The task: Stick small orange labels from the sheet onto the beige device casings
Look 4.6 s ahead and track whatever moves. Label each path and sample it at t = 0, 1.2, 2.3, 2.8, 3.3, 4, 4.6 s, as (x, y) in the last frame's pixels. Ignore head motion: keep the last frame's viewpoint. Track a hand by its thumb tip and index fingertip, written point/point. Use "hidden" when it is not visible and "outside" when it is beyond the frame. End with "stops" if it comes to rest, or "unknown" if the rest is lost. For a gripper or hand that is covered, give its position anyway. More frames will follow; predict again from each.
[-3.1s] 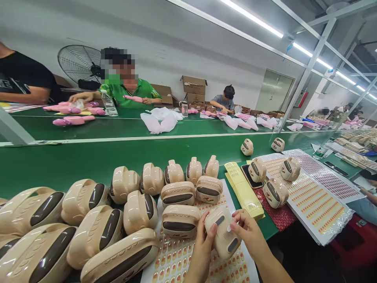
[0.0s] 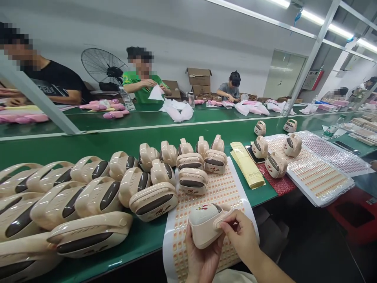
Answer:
beige device casing with handle: (207, 223) (203, 227) (202, 224) (215, 242) (216, 242) (214, 240) (215, 237)
left hand: (191, 223)/(203, 208) (188, 226)/(195, 211) (197, 240)/(186, 209) (212, 265)/(205, 219) (212, 265)/(204, 219) (211, 261)/(203, 218) (215, 259)/(205, 216)
right hand: (218, 224)/(221, 226) (250, 212)/(250, 202) (257, 206)/(255, 207) (211, 229)/(219, 227) (211, 229)/(221, 226) (213, 228)/(218, 225) (215, 233)/(213, 206)

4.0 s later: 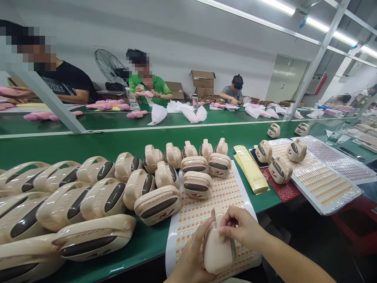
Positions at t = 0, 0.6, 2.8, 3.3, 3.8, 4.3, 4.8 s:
beige device casing with handle: (219, 247) (219, 241) (239, 134) stops
beige device casing with handle: (281, 170) (281, 170) (280, 175) (247, 200) (205, 233) (212, 223) (211, 222)
right hand: (217, 235)/(223, 231) (219, 239)/(218, 211) (286, 169)/(281, 172) (251, 218)/(250, 211) (246, 226)/(245, 220) (241, 222)/(241, 223) (225, 226)/(225, 227)

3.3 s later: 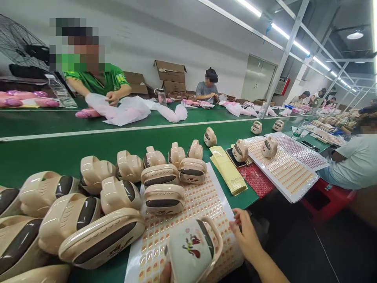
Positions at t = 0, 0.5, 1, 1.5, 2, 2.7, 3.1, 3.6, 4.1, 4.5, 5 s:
beige device casing with handle: (228, 204) (178, 254) (185, 243) (184, 243) (184, 243) (188, 244) (170, 247) (175, 248) (195, 260) (193, 264) (194, 264)
right hand: (231, 222)/(230, 214) (226, 232)/(226, 224) (219, 232)/(219, 232) (200, 242)/(201, 242) (195, 242)/(205, 242) (202, 236)/(207, 218) (233, 219)/(233, 210) (229, 217)/(230, 216) (199, 238)/(200, 236) (190, 245)/(201, 242) (193, 243)/(203, 245)

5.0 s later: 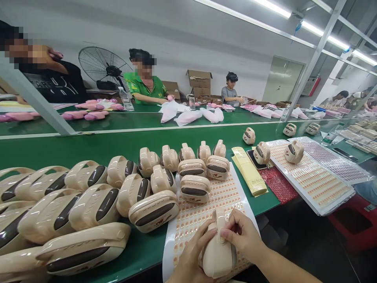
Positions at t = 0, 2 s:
beige device casing with handle: (219, 250) (217, 214)
left hand: (220, 270)/(215, 231) (205, 203)/(207, 198)
right hand: (218, 230)/(226, 236) (239, 154)/(238, 158)

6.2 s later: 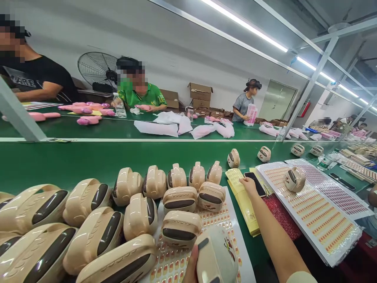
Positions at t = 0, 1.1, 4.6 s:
beige device casing with handle: (216, 256) (217, 254) (223, 237)
beige device casing with handle: (295, 179) (295, 179) (187, 277)
left hand: (193, 241)/(213, 236) (206, 245)/(200, 236) outside/(161, 245)
right hand: (238, 178)/(239, 178) (228, 248)/(228, 252) (232, 246)/(232, 246)

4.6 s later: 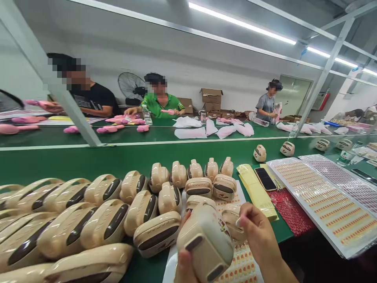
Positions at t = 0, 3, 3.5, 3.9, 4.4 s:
beige device casing with handle: (205, 242) hidden hidden outside outside
right hand: (239, 218)/(240, 221) outside/(254, 275) (263, 282)/outside outside outside

